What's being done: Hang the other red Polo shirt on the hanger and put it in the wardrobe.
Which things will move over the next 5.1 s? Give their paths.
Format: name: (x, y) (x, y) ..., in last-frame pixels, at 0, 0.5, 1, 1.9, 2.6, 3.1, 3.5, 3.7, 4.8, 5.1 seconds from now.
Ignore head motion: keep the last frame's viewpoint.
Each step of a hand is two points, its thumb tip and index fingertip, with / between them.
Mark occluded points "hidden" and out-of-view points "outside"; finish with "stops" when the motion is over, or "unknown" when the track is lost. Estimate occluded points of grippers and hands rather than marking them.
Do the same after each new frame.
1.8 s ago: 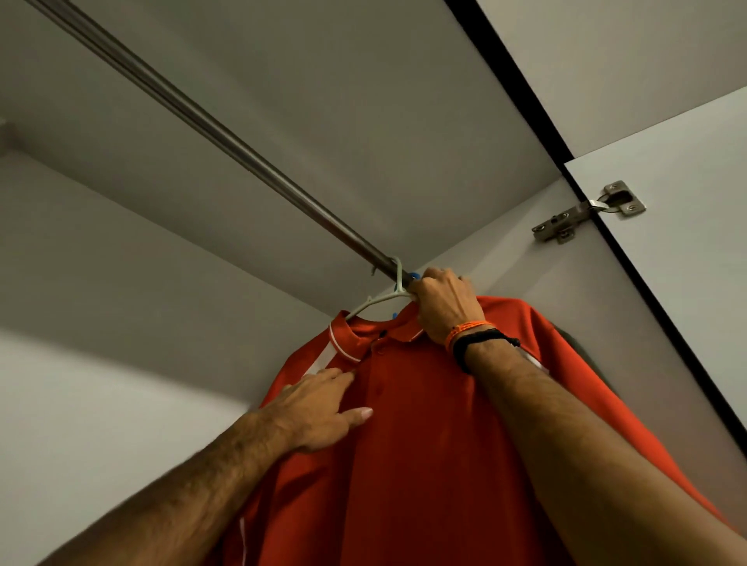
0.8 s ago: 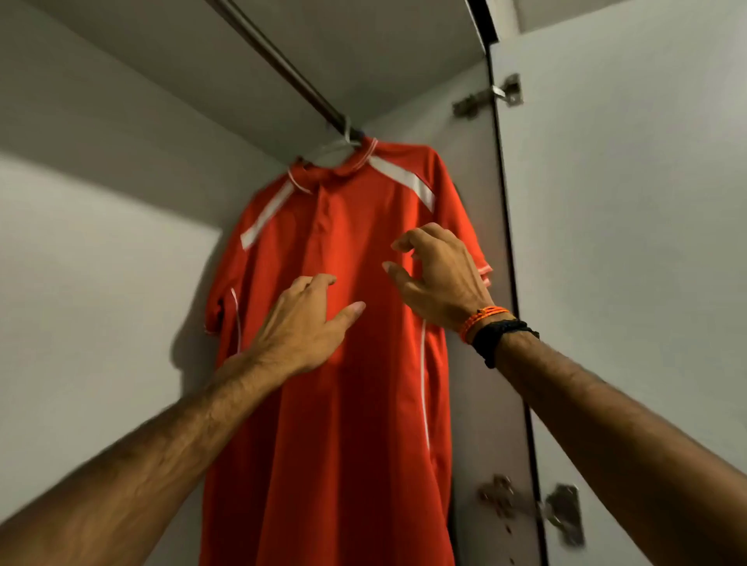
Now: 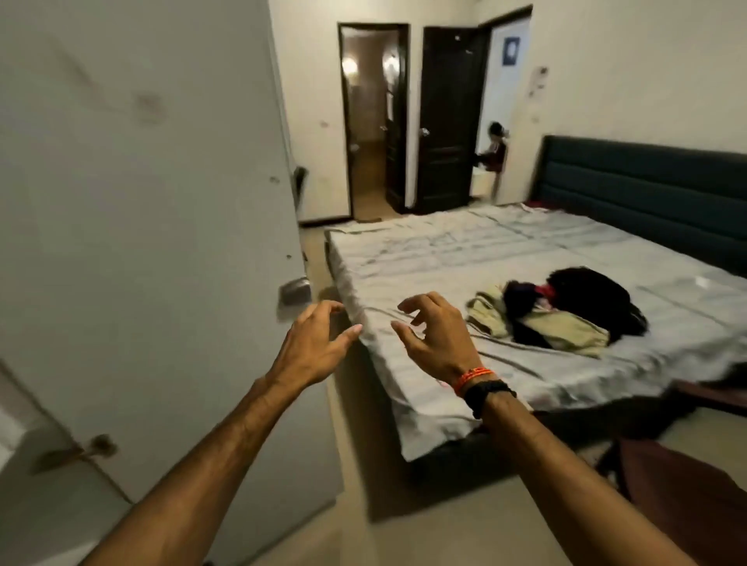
red polo shirt with navy logo: (545, 293) (545, 293) (545, 293) (545, 293) (538, 283) (540, 277) (552, 262) (566, 254) (623, 250) (622, 252)
left hand: (363, 327)/(342, 308) (519, 371)/(503, 360) (560, 324)/(550, 320) (552, 277)/(545, 277) (544, 285)/(540, 287) (547, 283)/(538, 283) (550, 267)/(543, 263) (548, 250)/(545, 251) (636, 204)/(635, 205) (628, 227)/(622, 224)
right hand: (396, 324)/(402, 311) (551, 378)/(556, 374) (589, 337)/(593, 336) (572, 280)/(573, 279) (546, 286)/(553, 289) (548, 270)/(556, 275) (559, 239)/(557, 240) (575, 218)/(576, 221) (638, 212)/(632, 218) (643, 204)/(637, 207)

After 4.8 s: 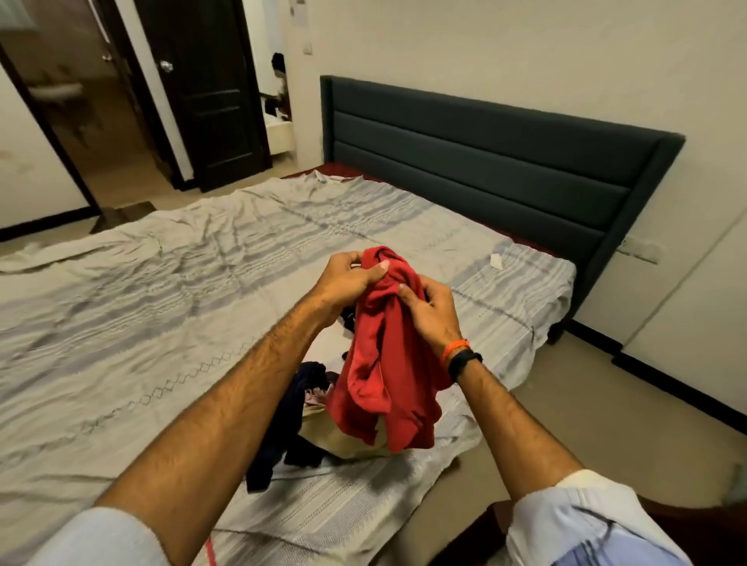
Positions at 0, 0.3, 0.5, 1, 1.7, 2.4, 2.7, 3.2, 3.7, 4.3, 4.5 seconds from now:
red polo shirt with navy logo: (385, 356) (384, 360) (372, 362) (356, 359) (350, 349) (349, 360) (367, 339) (343, 342) (344, 355) (364, 353) (355, 350)
left hand: (389, 264)/(386, 266) (382, 317)/(375, 303) (365, 302)/(364, 301) (358, 246)/(367, 249) (352, 228)/(352, 240) (346, 300)/(350, 273) (372, 306)/(354, 294) (331, 220)/(345, 223) (311, 237)/(325, 223) (353, 261)/(348, 218) (355, 242)/(352, 231)
right hand: (393, 282)/(390, 286) (399, 261)/(391, 269) (384, 255)/(394, 284) (367, 297)/(387, 316) (352, 270)/(366, 297) (398, 246)/(388, 264) (386, 222)/(369, 222) (353, 253)/(381, 267) (324, 257)/(361, 271) (354, 232)/(350, 237) (370, 233)/(370, 246)

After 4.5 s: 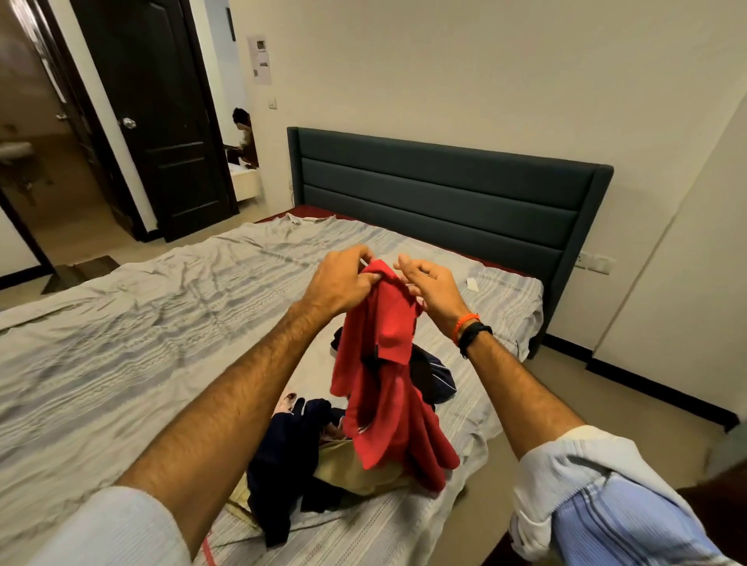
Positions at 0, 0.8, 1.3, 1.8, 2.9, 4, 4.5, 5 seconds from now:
red polo shirt with navy logo: (385, 373) (379, 369) (405, 378) (386, 367) (443, 423) outside outside outside
left hand: (378, 272)/(373, 263) (346, 272)/(343, 273) (368, 274)/(369, 287) (367, 260)/(363, 269) (387, 293)/(379, 294) (304, 541)/outside outside outside
right hand: (395, 262)/(390, 275) (410, 268)/(404, 269) (390, 282)/(396, 274) (422, 287)/(433, 309) (564, 301)/(552, 310) (410, 517)/outside outside outside

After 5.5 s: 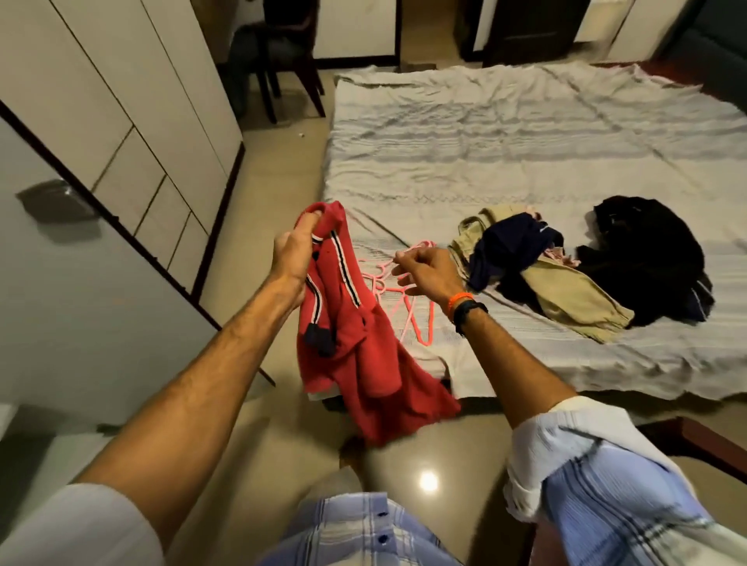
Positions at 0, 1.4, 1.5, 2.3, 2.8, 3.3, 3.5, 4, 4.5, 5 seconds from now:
red polo shirt with navy logo: (356, 338) (341, 302) (341, 300) (347, 297) (337, 310) (256, 387) (186, 466) outside outside outside
pink plastic hanger: (391, 286) (403, 280) (404, 277) (389, 268) (354, 273) (241, 320) (125, 381) outside outside outside
left hand: (330, 215)/(341, 231) (337, 262)/(342, 271) (338, 261)/(343, 270) (344, 254)/(346, 265) (309, 263)/(313, 272) (138, 331)/(155, 343) outside outside unknown
right hand: (400, 255)/(397, 267) (367, 279)/(376, 281) (369, 278)/(379, 277) (384, 248)/(385, 262) (350, 256)/(345, 264) (219, 292)/(228, 314) (85, 352)/(96, 374) outside outside outside

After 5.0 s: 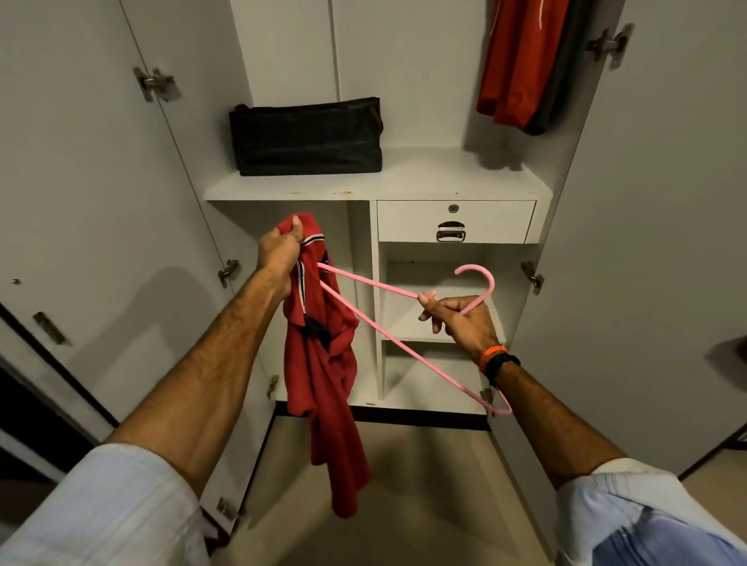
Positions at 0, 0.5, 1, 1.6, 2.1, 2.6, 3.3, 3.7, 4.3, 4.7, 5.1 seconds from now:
red polo shirt with navy logo: (323, 362) (303, 359) (316, 373) (352, 377) (334, 379) (321, 382) (314, 391) (328, 380) (333, 354) (346, 364) (370, 354)
pink plastic hanger: (411, 326) (394, 319) (384, 331) (380, 327) (377, 334) (362, 340) (344, 323) (342, 305) (348, 287) (347, 286) (375, 276)
left hand: (298, 217)/(304, 230) (297, 218)/(274, 225) (325, 237)/(302, 251) (405, 221)/(384, 261) (389, 300)/(369, 302) (372, 300)/(358, 290) (335, 282)/(329, 269) (322, 273)/(318, 262) (334, 257)/(326, 250) (332, 259)/(324, 245) (362, 263)/(355, 252)
right hand: (423, 295)/(421, 315) (401, 295)/(404, 311) (385, 305)/(392, 319) (372, 296)/(379, 316) (381, 296)/(375, 307) (397, 292)/(378, 317) (392, 324)/(398, 337) (410, 296)/(433, 307) (435, 285)/(449, 291) (421, 263)/(434, 282) (386, 244)/(384, 252)

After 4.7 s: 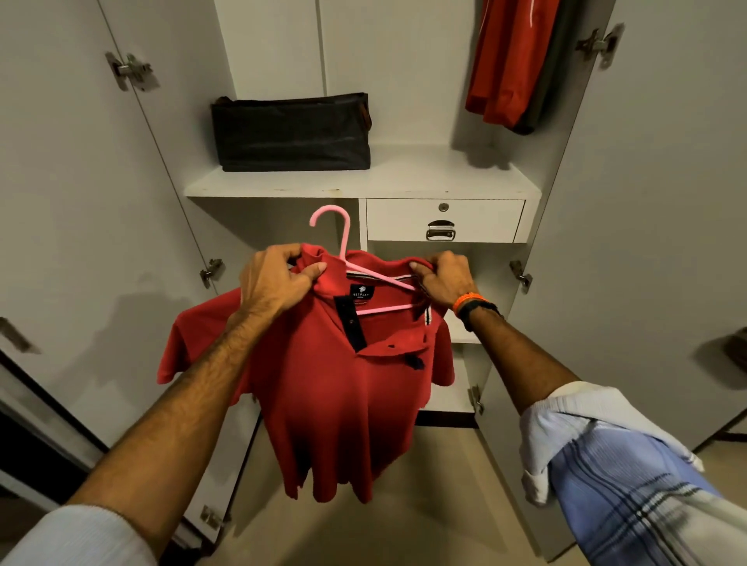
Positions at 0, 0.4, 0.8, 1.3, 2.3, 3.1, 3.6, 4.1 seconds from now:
red polo shirt with navy logo: (338, 368) (364, 358) (364, 357) (380, 363) (379, 379) (371, 346) (408, 265) (422, 186)
pink plastic hanger: (338, 287) (368, 277) (377, 284) (383, 288) (380, 300) (382, 263) (416, 184) (426, 118)
left hand: (323, 259)/(314, 245) (355, 264)/(346, 252) (361, 267)/(350, 264) (339, 265)/(329, 261) (340, 241)/(334, 263) (357, 245)/(351, 244) (394, 165)/(387, 166) (406, 103)/(400, 105)
right hand: (414, 263)/(428, 283) (379, 243)/(377, 252) (395, 276)/(393, 268) (405, 279)/(404, 270) (410, 284)/(409, 275) (418, 243)/(421, 239) (444, 163)/(447, 164) (448, 100)/(452, 98)

